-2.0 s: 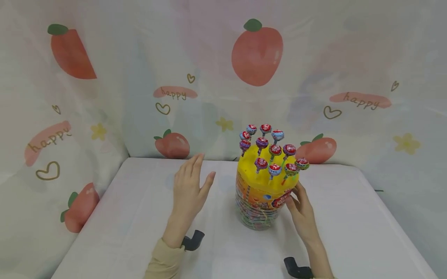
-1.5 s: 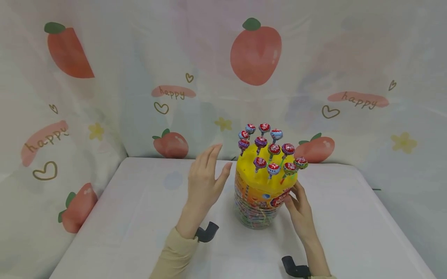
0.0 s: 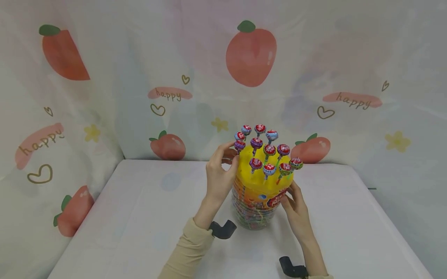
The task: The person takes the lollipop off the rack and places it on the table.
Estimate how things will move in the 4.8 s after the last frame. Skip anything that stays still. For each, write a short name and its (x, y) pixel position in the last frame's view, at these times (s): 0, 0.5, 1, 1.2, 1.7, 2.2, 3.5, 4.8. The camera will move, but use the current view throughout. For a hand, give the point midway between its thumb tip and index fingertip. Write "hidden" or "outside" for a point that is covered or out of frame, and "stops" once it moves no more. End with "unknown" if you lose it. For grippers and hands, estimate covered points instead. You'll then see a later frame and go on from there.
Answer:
purple lollipop: (240, 147) (233, 145) (222, 162) (220, 164) (216, 169) (213, 180) (212, 185) (210, 186)
left hand: (245, 149) (240, 147) (229, 164) (227, 167) (224, 173) (220, 183) (219, 187) (235, 169)

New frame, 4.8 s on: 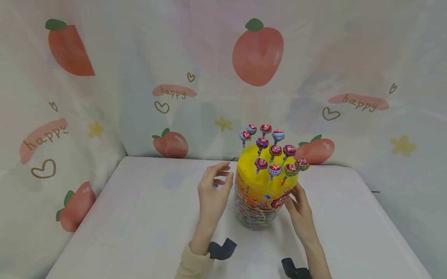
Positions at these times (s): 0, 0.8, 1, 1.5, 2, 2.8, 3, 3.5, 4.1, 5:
purple and red lollipop: (261, 165) (261, 165) (261, 165) (260, 164) (254, 165) (227, 165) (223, 165) (218, 167) (209, 174) (207, 183)
left hand: (239, 168) (263, 171) (265, 169) (264, 167) (260, 167) (235, 168) (231, 167) (226, 170) (216, 177) (213, 185)

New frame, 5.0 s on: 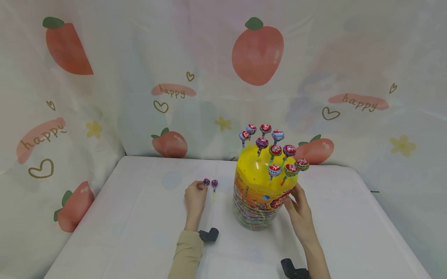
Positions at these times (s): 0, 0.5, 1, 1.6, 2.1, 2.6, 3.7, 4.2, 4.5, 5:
blue lollipop: (244, 136) (244, 136) (244, 136) (244, 136) (244, 136) (244, 136) (244, 137) (243, 135) (237, 135) (226, 148)
left hand: (212, 185) (213, 185) (212, 185) (218, 171) (225, 160) (237, 149) (250, 142) (249, 139) (243, 140) (233, 154)

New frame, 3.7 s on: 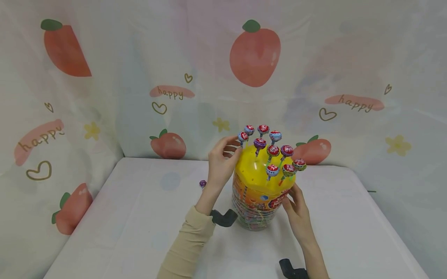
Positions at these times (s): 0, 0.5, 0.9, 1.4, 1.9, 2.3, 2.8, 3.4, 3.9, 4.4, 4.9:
blue lollipop: (242, 138) (241, 136) (235, 136) (225, 149) (215, 163) (209, 172) (202, 177) (194, 183) stops
left hand: (248, 143) (247, 139) (241, 141) (231, 154) (223, 168) (217, 176) (209, 181) (202, 185) stops

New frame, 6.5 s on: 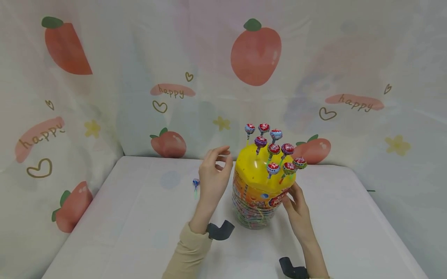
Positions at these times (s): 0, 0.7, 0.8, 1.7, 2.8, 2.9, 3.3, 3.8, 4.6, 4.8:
purple lollipop: (261, 143) (261, 143) (260, 143) (257, 141) (230, 153) (227, 155) (215, 162) (204, 169) (188, 175) (188, 176)
left hand: (238, 152) (263, 149) (264, 149) (264, 146) (238, 158) (235, 160) (224, 166) (212, 174) (197, 179) (196, 180)

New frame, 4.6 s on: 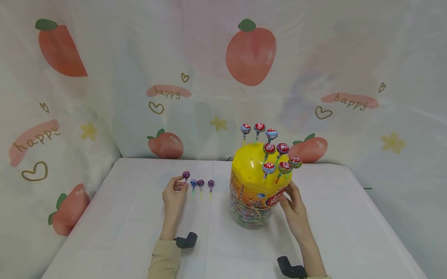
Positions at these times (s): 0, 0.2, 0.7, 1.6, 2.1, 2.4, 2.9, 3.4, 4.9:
left hand: (194, 180) (194, 180) (192, 184) (193, 186) (192, 189) (193, 188) (201, 180) (208, 166) (243, 139)

